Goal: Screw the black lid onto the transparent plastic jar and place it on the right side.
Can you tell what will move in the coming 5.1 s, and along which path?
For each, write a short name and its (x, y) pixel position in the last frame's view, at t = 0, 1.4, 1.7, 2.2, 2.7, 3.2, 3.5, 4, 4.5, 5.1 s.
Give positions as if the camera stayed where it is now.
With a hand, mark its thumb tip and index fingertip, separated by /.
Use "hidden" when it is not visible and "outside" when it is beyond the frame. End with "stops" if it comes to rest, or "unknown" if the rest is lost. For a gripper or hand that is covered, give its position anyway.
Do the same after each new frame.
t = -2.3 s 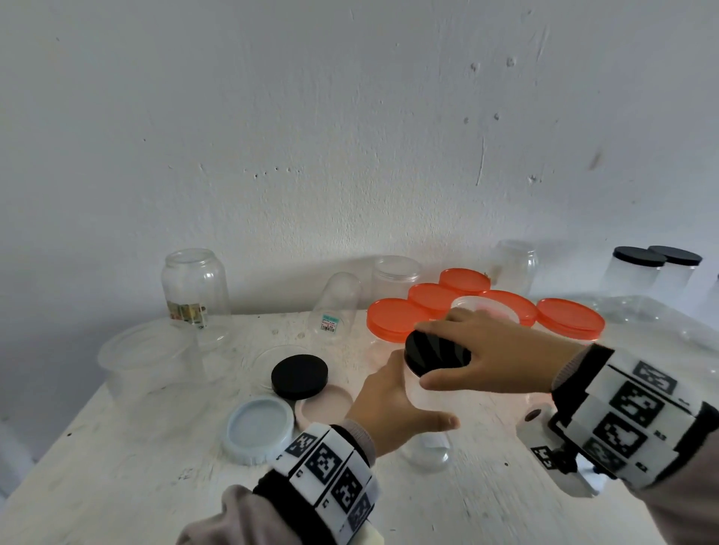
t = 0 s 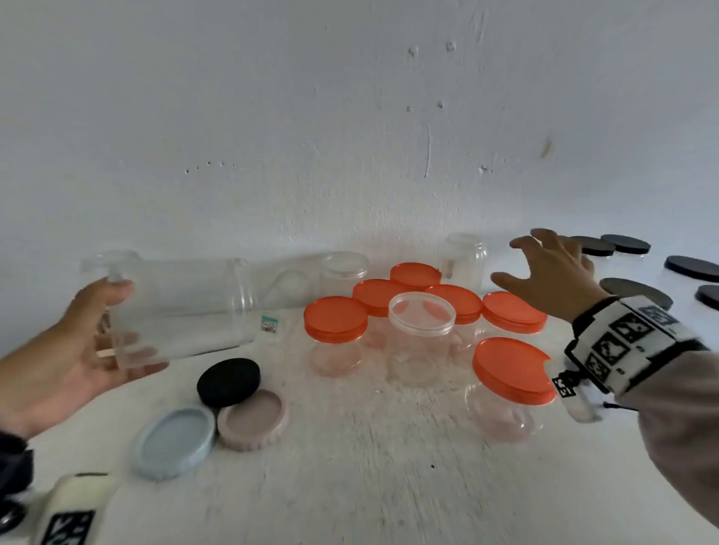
wide clear plastic jar: hidden (70, 378) (98, 374) (224, 386) (344, 407) (335, 429) (336, 427) stops
clear plastic lid: hidden hidden (208, 308) (280, 279) (358, 331) (339, 380) stops
black lid: (228, 381) (243, 395) (260, 363) (323, 314) stops

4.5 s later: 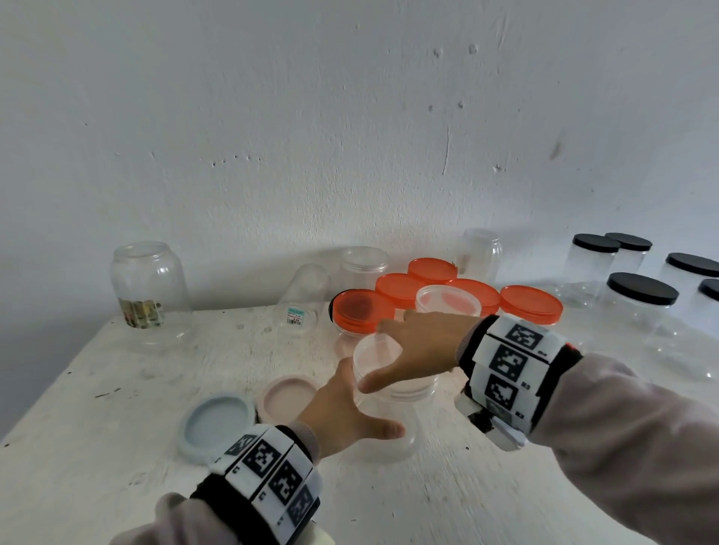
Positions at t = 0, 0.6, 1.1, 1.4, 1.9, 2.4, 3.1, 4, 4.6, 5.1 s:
wide clear plastic jar: (389, 407) (389, 406) (390, 405) (390, 408) (387, 395) (401, 371) (412, 369) stops
clear plastic lid: (393, 364) (394, 364) (395, 362) (394, 364) (394, 354) (407, 335) (421, 336) stops
black lid: (347, 308) (347, 308) (347, 308) (347, 308) (347, 308) (347, 308) (347, 308) (320, 299) (296, 291) (335, 288)
tall clear plastic jar with sticker: (303, 299) (303, 299) (303, 299) (303, 299) (303, 299) (306, 287) (274, 289) (193, 322) (220, 327) (285, 355)
left hand: (406, 428)/(367, 355) (407, 428)/(368, 352) (406, 428)/(366, 353) (408, 427)/(370, 351) (397, 417)/(380, 346) (320, 292)/(300, 276) (278, 290)/(256, 303) (175, 318)/(183, 335) (200, 332)/(216, 355) (274, 412)/(274, 368)
right hand: (358, 392)/(370, 337) (377, 402)/(360, 329) (380, 401)/(363, 330) (376, 397)/(352, 333) (371, 379)/(368, 313) (387, 354)/(381, 300) (283, 303)/(295, 289) (321, 294)/(325, 297) (286, 301)/(305, 271) (336, 321)/(318, 254)

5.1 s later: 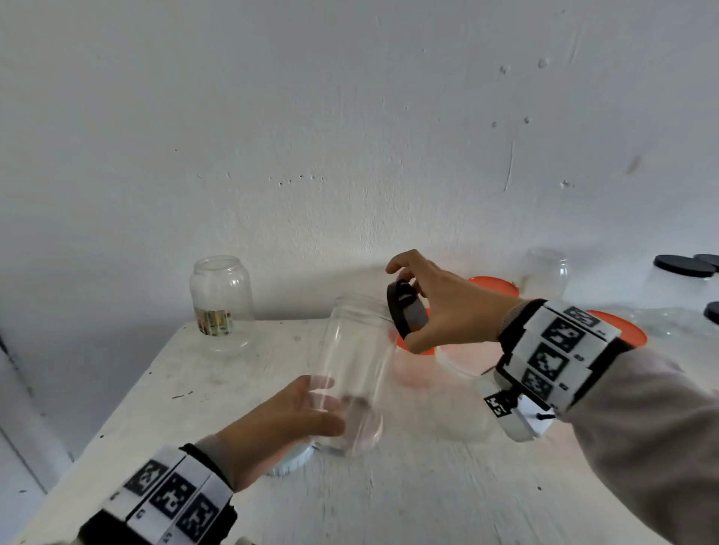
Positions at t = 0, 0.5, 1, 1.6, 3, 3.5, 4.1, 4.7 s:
black lid: (406, 310) (438, 340) (429, 361) stops
tall clear plastic jar with sticker: (353, 374) (423, 410) (426, 420) stops
left hand: (347, 434)/(340, 385) (422, 478)/(401, 399) (447, 444)/(410, 363) (444, 437)/(409, 354) (444, 436)/(408, 360) stops
right hand: (407, 344)/(387, 275) (428, 357)/(395, 309) (425, 386)/(379, 340) (435, 387)/(378, 349) (419, 403)/(389, 345) (416, 399)/(393, 345) (396, 391)/(401, 345) (403, 393)/(398, 337)

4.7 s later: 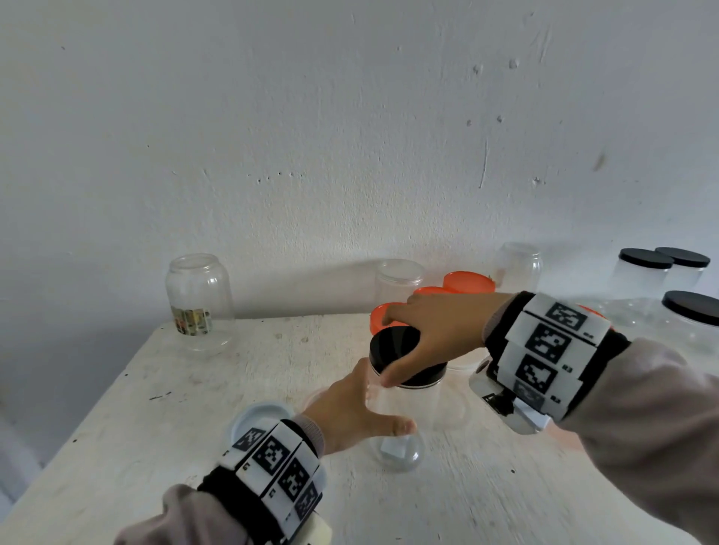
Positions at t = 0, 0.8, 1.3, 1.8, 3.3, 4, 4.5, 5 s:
black lid: (407, 357) (408, 358) (408, 358) (408, 359) (408, 360) (554, 350) outside (689, 318)
tall clear plastic jar with sticker: (402, 411) (403, 412) (404, 412) (403, 413) (404, 413) (551, 417) (718, 376) (684, 359)
left hand: (420, 423)/(388, 353) (422, 424)/(389, 355) (421, 424)/(389, 354) (421, 423)/(389, 352) (425, 424)/(389, 353) (384, 424)/(366, 364) (373, 418)/(346, 370) (376, 410)/(339, 360)
right hand: (380, 383)/(376, 330) (371, 380)/(379, 342) (371, 381)/(378, 342) (361, 372)/(381, 338) (375, 383)/(376, 336) (543, 378)/(502, 316) (713, 353)/(706, 314) (666, 325)/(678, 299)

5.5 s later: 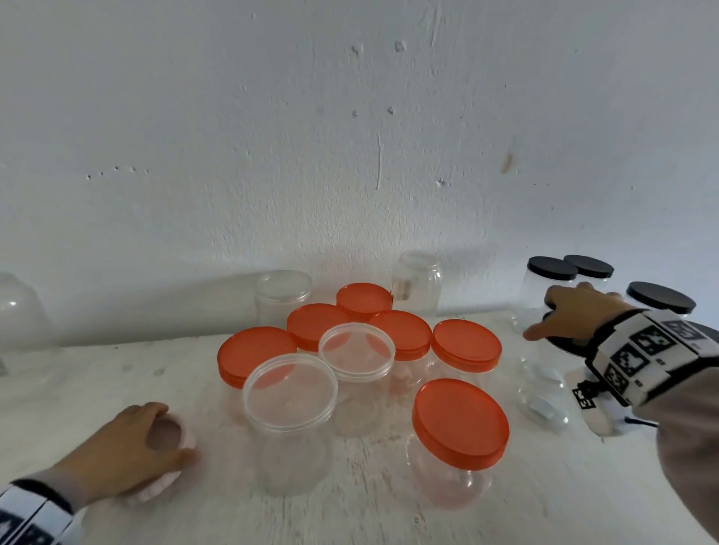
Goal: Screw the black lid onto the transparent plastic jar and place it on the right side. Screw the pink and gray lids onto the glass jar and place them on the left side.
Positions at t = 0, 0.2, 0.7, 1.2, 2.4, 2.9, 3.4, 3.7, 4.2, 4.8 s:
black lid: (565, 334) hidden hidden hidden (523, 336) stops
tall clear plastic jar with sticker: (553, 384) (535, 389) (535, 389) (535, 389) (535, 389) (535, 389) (535, 389) (535, 389) (535, 389) hidden
pink lid: (161, 455) (155, 448) (143, 434) (124, 437) outside outside (112, 366) (125, 377) (85, 384) (104, 372)
glass jar with narrow label: (417, 283) (417, 283) (419, 279) (423, 267) (127, 358) (148, 403) (120, 456) (125, 459) (97, 461) (129, 442)
left hand: (203, 447)/(167, 401) (195, 447)/(161, 402) (180, 416)/(153, 389) (149, 411)/(142, 388) outside outside/(41, 295) (111, 398)/(149, 309) (125, 414)/(157, 321) (82, 480)/(118, 362) (112, 458)/(153, 358)
right hand: (521, 331)/(546, 312) (465, 291)/(491, 266) (400, 280)/(422, 245) (401, 257)/(435, 220) (95, 430)/(159, 396) (106, 513)/(181, 418) (76, 486)/(151, 380) (71, 484)/(163, 368) (44, 447)/(136, 315) (78, 426)/(71, 344)

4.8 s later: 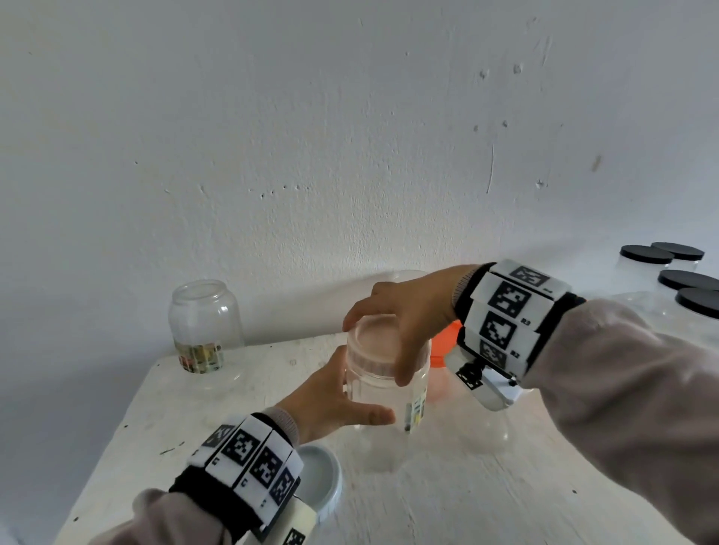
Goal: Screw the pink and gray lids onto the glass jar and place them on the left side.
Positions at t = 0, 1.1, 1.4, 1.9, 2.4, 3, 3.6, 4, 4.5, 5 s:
pink lid: (385, 345) (386, 349) (387, 349) (387, 349) (384, 348) (369, 342) (347, 275) (334, 272) (345, 270) (345, 270)
glass jar with narrow label: (385, 407) (385, 409) (386, 409) (387, 408) (385, 408) (373, 392) (348, 309) (337, 312) (344, 300) (344, 300)
gray lid: (316, 480) (316, 480) (316, 480) (316, 480) (316, 480) (312, 479) (283, 447) (215, 411) (145, 406) (139, 386)
glass jar with colorful label: (207, 331) (207, 331) (207, 331) (207, 331) (207, 331) (207, 331) (207, 331) (207, 331) (202, 331) (251, 334)
left hand: (401, 414)/(378, 340) (402, 414)/(374, 342) (402, 414)/(375, 342) (403, 415)/(375, 342) (403, 415)/(375, 344) (333, 516)/(325, 425) (302, 459)/(293, 393) (233, 407)/(219, 369) (140, 383)/(152, 373) (126, 361)/(156, 361)
right hand: (390, 385)/(340, 327) (355, 370)/(356, 321) (349, 365)/(354, 326) (359, 373)/(353, 326) (367, 379)/(344, 323) (332, 368)/(326, 322) (339, 300)/(331, 266) (321, 292)/(326, 276) (172, 338)/(181, 275) (253, 358)/(264, 294)

